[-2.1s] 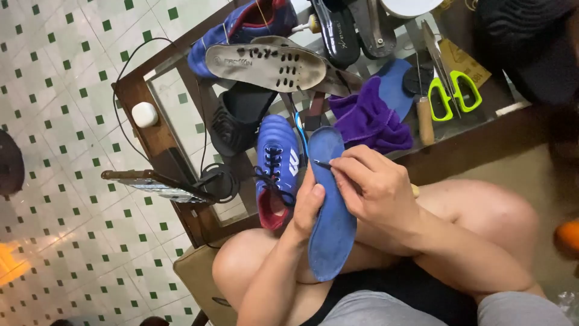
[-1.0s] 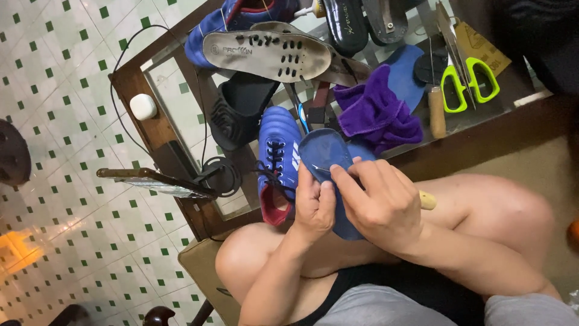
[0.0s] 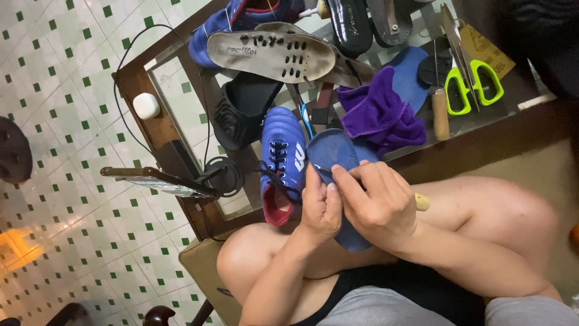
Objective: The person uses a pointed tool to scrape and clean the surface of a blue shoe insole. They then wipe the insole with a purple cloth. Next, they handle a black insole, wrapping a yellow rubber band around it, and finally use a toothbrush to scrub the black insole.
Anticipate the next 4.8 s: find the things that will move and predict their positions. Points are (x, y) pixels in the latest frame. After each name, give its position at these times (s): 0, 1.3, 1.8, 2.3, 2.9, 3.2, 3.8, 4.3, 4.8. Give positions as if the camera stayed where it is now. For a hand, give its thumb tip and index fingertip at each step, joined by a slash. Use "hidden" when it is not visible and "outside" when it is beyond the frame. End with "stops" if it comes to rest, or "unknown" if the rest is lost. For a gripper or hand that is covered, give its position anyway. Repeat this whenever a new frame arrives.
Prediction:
blue shoe insole: (340, 190) (341, 219) (333, 226) (327, 229) (331, 228) stops
pointed metal tool with pale wooden handle: (327, 171) (357, 171) (357, 176) (348, 180) (353, 179) (351, 179) (354, 175) stops
left hand: (333, 187)/(322, 150) (336, 214)/(357, 181) (328, 215)/(350, 189) (323, 215)/(350, 194) (328, 214)/(355, 191) (328, 215)/(356, 191) (328, 213)/(352, 185) stops
right hand: (342, 173)/(332, 169) (379, 158)/(365, 155) (378, 164)/(363, 165) (363, 167)/(354, 168) (370, 168)/(360, 167) (370, 168)/(359, 169) (374, 168)/(362, 167) (379, 160)/(365, 163) (370, 160)/(362, 162)

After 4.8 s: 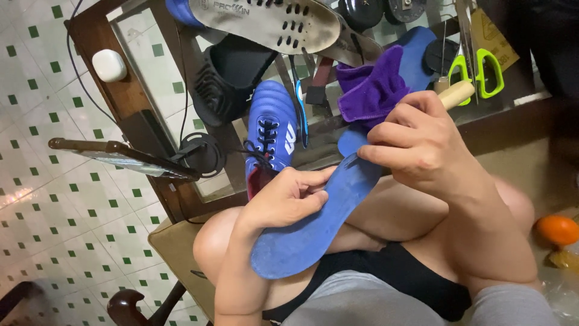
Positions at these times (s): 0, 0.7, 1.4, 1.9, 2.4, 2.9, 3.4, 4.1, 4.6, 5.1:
blue shoe insole: (323, 214) (324, 213) (325, 213) (324, 212) (324, 211) (324, 210) (323, 207) (325, 204) (335, 191) (337, 185)
pointed metal tool with pale wooden handle: (354, 158) (354, 155) (352, 158) (352, 157) (351, 162) (355, 155) (356, 149) (354, 151) (343, 150) (343, 146)
left hand: (320, 199)/(346, 170) (321, 199)/(347, 164) (322, 199)/(346, 162) (321, 200)/(347, 162) (321, 196)/(347, 159) (322, 197)/(345, 160) (322, 194)/(342, 154) (323, 193)/(340, 153) (326, 180)/(332, 137) (324, 175)/(327, 138)
right hand: (372, 147)/(365, 148) (374, 143)/(364, 144) (368, 150)/(361, 148) (374, 148)/(361, 146) (370, 149)/(361, 149) (377, 145)/(364, 142) (375, 137)/(366, 137) (376, 137)/(364, 137) (359, 166)/(352, 146) (349, 149)/(348, 147)

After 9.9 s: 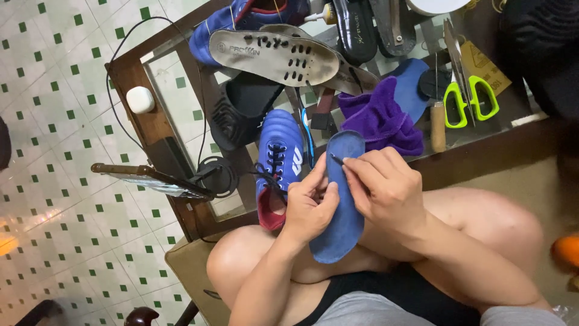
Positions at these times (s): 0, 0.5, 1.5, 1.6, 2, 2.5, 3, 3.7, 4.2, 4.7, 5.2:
blue shoe insole: (345, 197) (346, 198) (345, 199) (344, 199) (344, 199) (335, 216) (330, 215) (322, 198) (324, 201) (327, 214) (328, 215)
pointed metal tool with pale wooden handle: (340, 161) (346, 155) (341, 160) (340, 164) (347, 153) (354, 167) (346, 164) (403, 112) (362, 100) (371, 145) (363, 153)
left hand: (331, 187)/(329, 155) (334, 188)/(332, 155) (331, 189)/(328, 156) (331, 189)/(328, 156) (329, 189)/(329, 156) (328, 208)/(342, 174) (325, 206)/(338, 169) (314, 186)/(313, 153) (311, 186)/(313, 155) (319, 206)/(332, 166) (322, 208)/(333, 171)
right hand: (348, 164)/(345, 163) (352, 156)/(349, 155) (350, 161)/(348, 162) (350, 163)/(348, 167) (359, 153)/(355, 155) (369, 156)/(362, 155) (366, 156)/(355, 156) (411, 109)/(417, 107) (370, 111)/(367, 105) (400, 133)/(377, 133) (386, 142)/(367, 141)

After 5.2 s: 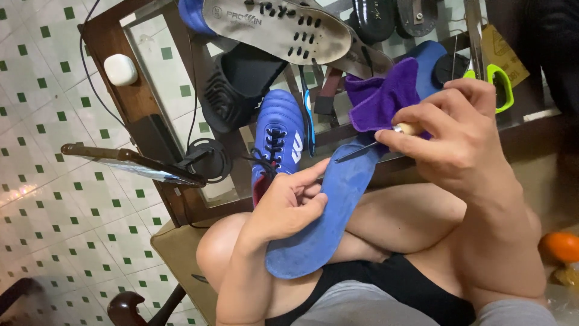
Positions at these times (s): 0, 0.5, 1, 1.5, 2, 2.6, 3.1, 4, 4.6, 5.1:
blue shoe insole: (329, 210) (331, 211) (332, 209) (333, 208) (333, 208) (334, 208) (335, 206) (333, 203) (333, 200) (327, 192)
pointed metal tool with pale wooden handle: (375, 143) (377, 143) (385, 133) (381, 137) (379, 140) (388, 132) (384, 135) (385, 131) (379, 135) (372, 117)
left hand: (323, 202)/(337, 161) (322, 202)/(340, 163) (323, 199)/(339, 160) (324, 198)/(337, 158) (323, 198)/(338, 158) (326, 198)/(339, 157) (324, 197)/(336, 156) (322, 195)/(337, 152) (323, 193)/(334, 149) (317, 178)/(320, 138)
right hand: (402, 133)/(381, 130) (401, 128)/(384, 131) (408, 126)/(389, 123) (402, 120)/(385, 125) (404, 122)/(383, 128) (411, 123)/(393, 122) (407, 123)/(387, 123) (410, 116)/(390, 118) (401, 121)/(382, 127) (397, 117)/(383, 111)

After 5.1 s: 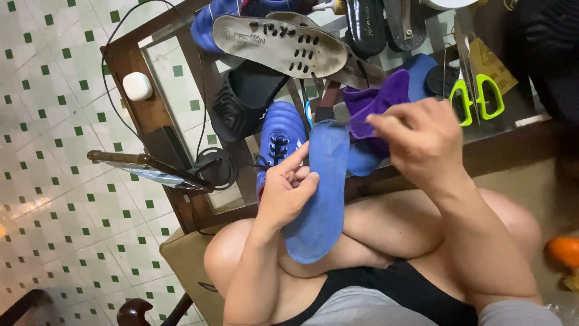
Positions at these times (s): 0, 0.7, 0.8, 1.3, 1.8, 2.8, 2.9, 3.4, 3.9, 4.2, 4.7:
blue shoe insole: (325, 192) (323, 188) (320, 183) (303, 172) (311, 185) (321, 189) (327, 191) (322, 190) (330, 193) (311, 175) (281, 192)
pointed metal tool with pale wooden handle: (362, 122) (362, 116) (381, 104) (346, 153) (334, 171) (343, 172) (341, 169) (343, 173) (352, 159) (391, 108) (500, 73)
purple cloth: (376, 104) (376, 104) (376, 104) (376, 104) (376, 104) (376, 104) (376, 104) (376, 104) (376, 104) (376, 104) (432, 96)
left hand: (315, 179)/(317, 143) (309, 174)/(307, 141) (306, 173)/(302, 141) (310, 152)/(300, 157) (307, 167)/(306, 164) (316, 169)/(316, 170) (320, 170)/(320, 169) (315, 168)/(316, 166) (323, 171)/(323, 170) (308, 161)/(306, 155) (282, 182)/(268, 156)
right hand: (385, 121)/(371, 116) (377, 118)/(368, 118) (390, 110)/(386, 103) (353, 166)/(350, 148) (346, 193)/(339, 170) (357, 196)/(350, 172) (356, 194)/(349, 167) (358, 196)/(351, 172) (359, 181)/(356, 159) (367, 139)/(399, 98) (469, 67)/(486, 54)

